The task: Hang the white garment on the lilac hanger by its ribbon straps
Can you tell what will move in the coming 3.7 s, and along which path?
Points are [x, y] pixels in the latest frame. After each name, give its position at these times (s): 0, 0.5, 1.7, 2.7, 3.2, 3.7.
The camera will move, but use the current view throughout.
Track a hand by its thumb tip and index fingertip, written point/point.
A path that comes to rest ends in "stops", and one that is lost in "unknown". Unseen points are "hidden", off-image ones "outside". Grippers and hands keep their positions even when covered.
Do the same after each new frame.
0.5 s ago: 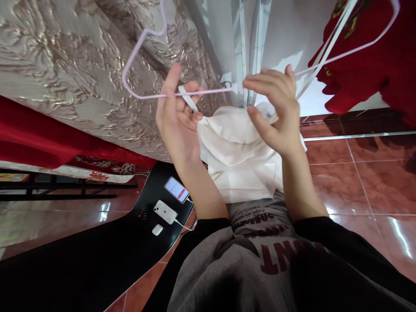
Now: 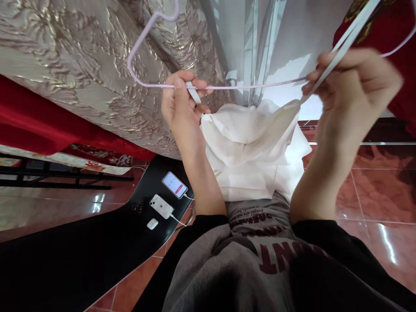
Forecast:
lilac plastic hanger: [266, 85] [273, 81] [278, 78] [273, 83] [275, 79] [274, 79]
white garment with ribbon straps: [252, 152] [258, 149] [250, 150] [260, 148] [259, 148] [251, 153]
left hand: [176, 79]/[190, 77] [191, 77]/[201, 80] [156, 78]/[178, 82] [153, 80]/[170, 85] [159, 83]/[177, 82] [220, 88]/[225, 97]

